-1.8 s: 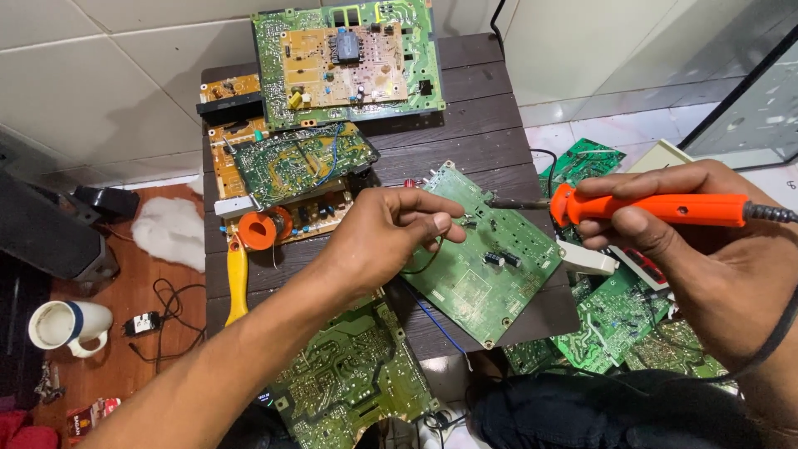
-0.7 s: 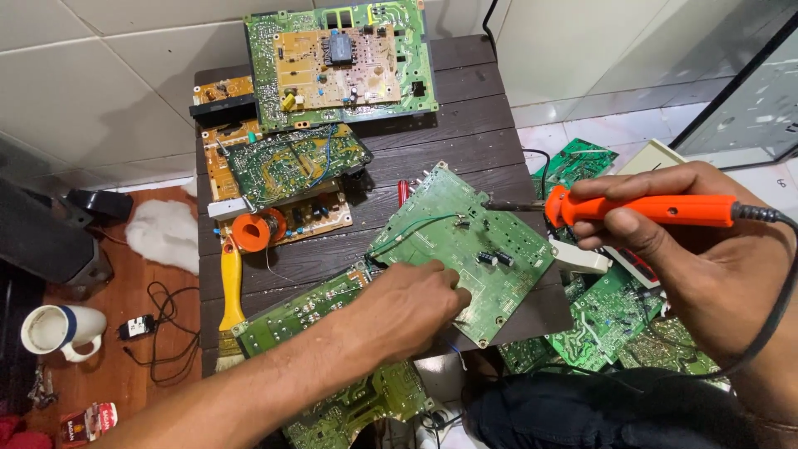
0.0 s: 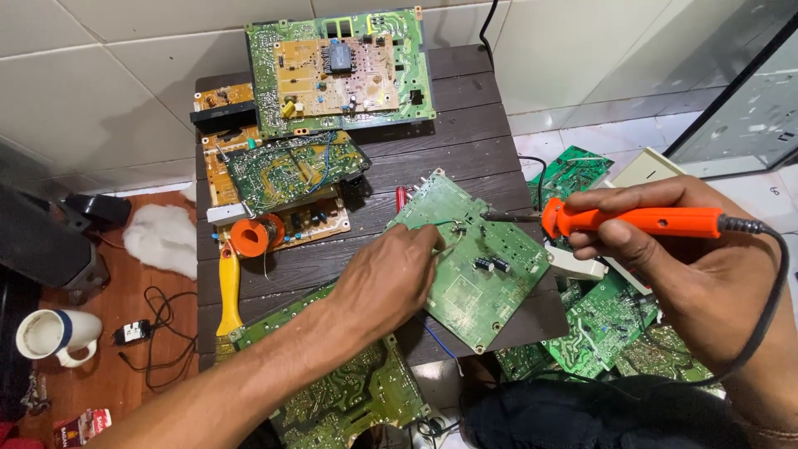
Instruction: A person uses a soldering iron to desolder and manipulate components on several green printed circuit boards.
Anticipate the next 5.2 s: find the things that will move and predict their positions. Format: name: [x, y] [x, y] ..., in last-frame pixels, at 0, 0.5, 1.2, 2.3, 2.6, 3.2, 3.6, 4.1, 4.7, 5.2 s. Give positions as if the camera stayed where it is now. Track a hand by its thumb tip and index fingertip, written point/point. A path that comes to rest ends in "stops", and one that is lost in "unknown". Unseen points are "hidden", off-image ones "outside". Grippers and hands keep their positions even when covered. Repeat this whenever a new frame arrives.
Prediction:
orange soldering iron: [631, 221] [618, 225] [614, 226] [586, 226] [570, 228] [560, 229] [559, 228] stops
left hand: [434, 252]/[432, 258] [424, 256]/[422, 278] [424, 250]/[419, 263] [429, 243]/[416, 256] stops
right hand: [599, 226]/[595, 206] [589, 229]/[586, 212] [586, 231]/[581, 215] [560, 231]/[557, 213] [546, 233]/[544, 217] [537, 235]/[537, 220] [535, 235]/[533, 219] stops

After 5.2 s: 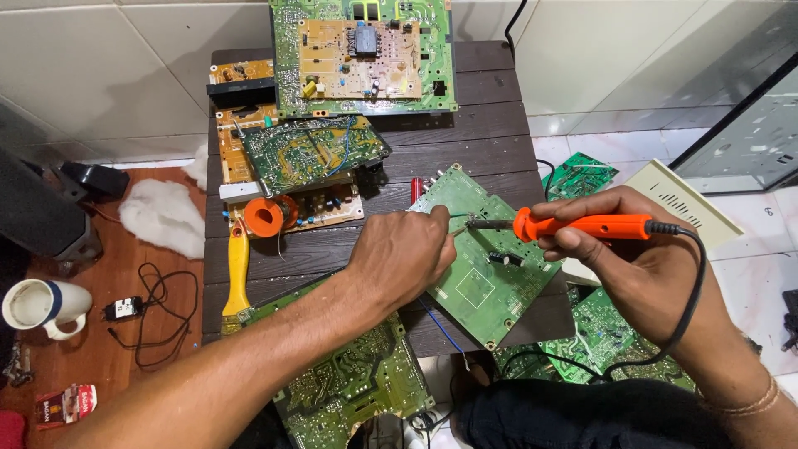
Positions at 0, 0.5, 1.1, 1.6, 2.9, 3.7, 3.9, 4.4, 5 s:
right hand: [560, 233]/[554, 218] [559, 232]/[556, 219] [571, 224]/[566, 208] [561, 230]/[557, 215] [554, 223]/[551, 212] [563, 220]/[558, 207] [570, 219]/[565, 206] [556, 224]/[551, 209] [556, 223]/[549, 209]

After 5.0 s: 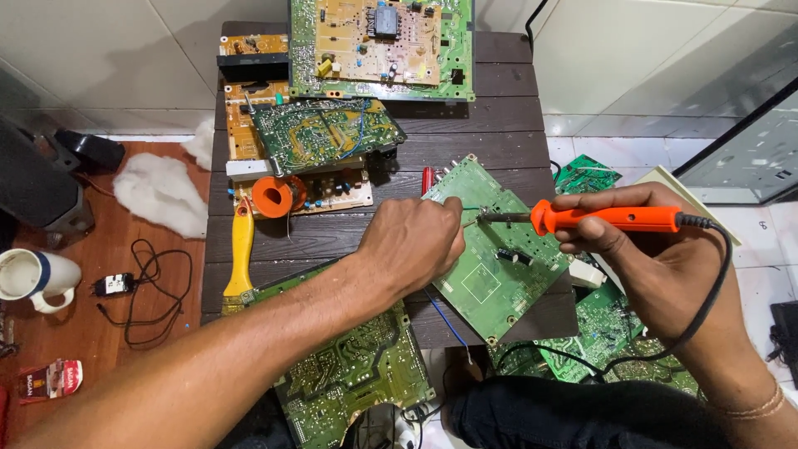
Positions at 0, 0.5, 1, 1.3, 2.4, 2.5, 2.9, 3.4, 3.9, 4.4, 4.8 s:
orange soldering iron: [603, 218] [607, 221] [602, 221] [601, 220] [615, 219] [607, 221] [598, 220] [600, 221] [602, 222] [643, 213] [707, 198]
right hand: [580, 219]/[572, 204] [582, 223]/[577, 207] [580, 220]/[573, 204] [576, 220]/[573, 204] [588, 219]/[583, 200] [582, 221]/[576, 204] [573, 221]/[569, 206] [575, 224]/[572, 206] [575, 223]/[570, 206] [620, 204]/[627, 193] [684, 188]/[683, 174]

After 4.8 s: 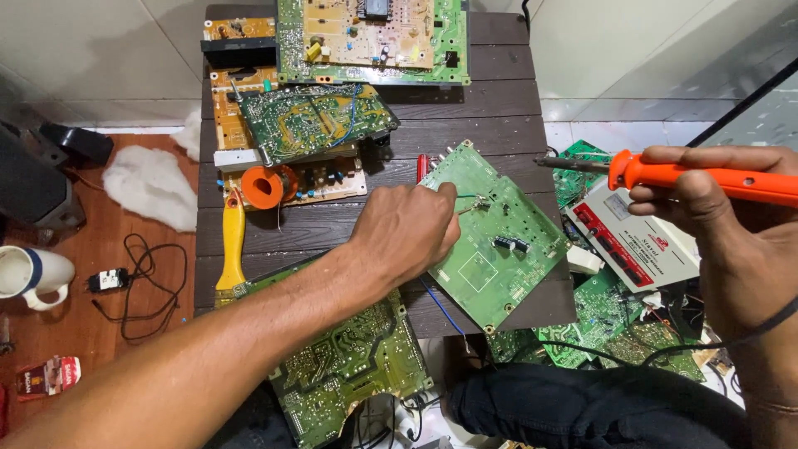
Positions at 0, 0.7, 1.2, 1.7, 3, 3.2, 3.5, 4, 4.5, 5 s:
orange soldering iron: [711, 180] [723, 179] [719, 179] [724, 180] [747, 181] [766, 183] [767, 193] [781, 207] [793, 225] [772, 248]
blue wire: [443, 309] [443, 309] [443, 309] [443, 309] [443, 309] [443, 309] [443, 309] [416, 267] [409, 259] [470, 257]
left hand: [442, 211]/[434, 216] [454, 211]/[433, 217] [455, 210]/[433, 218] [457, 211]/[433, 221] [467, 187]/[449, 190] [428, 184]/[424, 179] [413, 208]/[403, 201] [432, 336]/[453, 324] [458, 309]/[456, 309] [477, 261]/[469, 263]
right hand: [687, 169]/[686, 155] [697, 162]/[699, 153] [695, 168]/[696, 155] [694, 168]/[692, 163] [723, 169]/[711, 161] [737, 169]/[722, 159] [739, 183]/[726, 164] [748, 193]/[732, 185] [765, 216]/[744, 196] [741, 242]/[721, 223]

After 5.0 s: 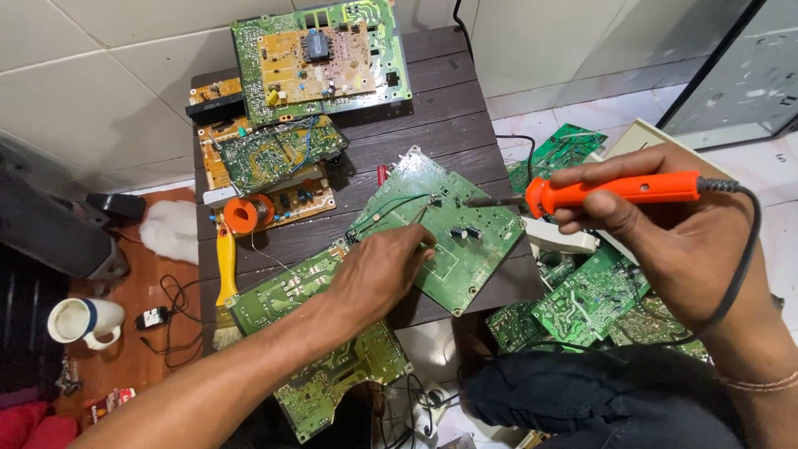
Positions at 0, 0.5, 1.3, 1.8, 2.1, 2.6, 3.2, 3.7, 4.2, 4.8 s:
orange soldering iron: [611, 192] [600, 221] [590, 247] [575, 248] [560, 246] [538, 277] [495, 312] [497, 331] [493, 327] [483, 324]
left hand: [430, 250]/[425, 253] [436, 257]/[416, 264] [411, 251]/[412, 260] [411, 241]/[408, 251] [411, 247]/[418, 241] [412, 243]/[417, 240] stops
right hand: [580, 192]/[576, 179] [579, 228]/[578, 211] [573, 261]/[574, 240] [559, 259]/[562, 247] [538, 257]/[546, 246] [518, 294]/[516, 285] [505, 342]/[474, 314] [506, 365]/[487, 346] [504, 358]/[483, 340] [488, 353]/[467, 333]

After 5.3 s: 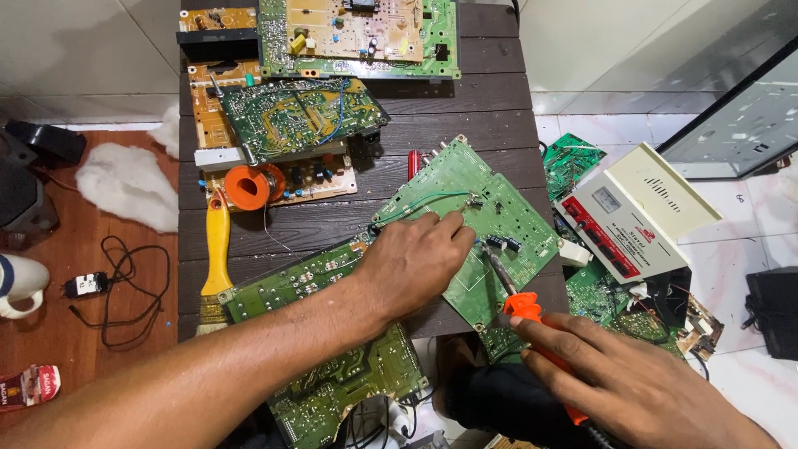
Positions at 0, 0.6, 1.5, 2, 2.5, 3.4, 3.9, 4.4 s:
right hand: [557, 394]/[524, 361] [557, 401]/[522, 363] [555, 403]/[521, 360] [551, 394]/[512, 346] [547, 397]/[510, 346] [557, 399]/[517, 350] stops

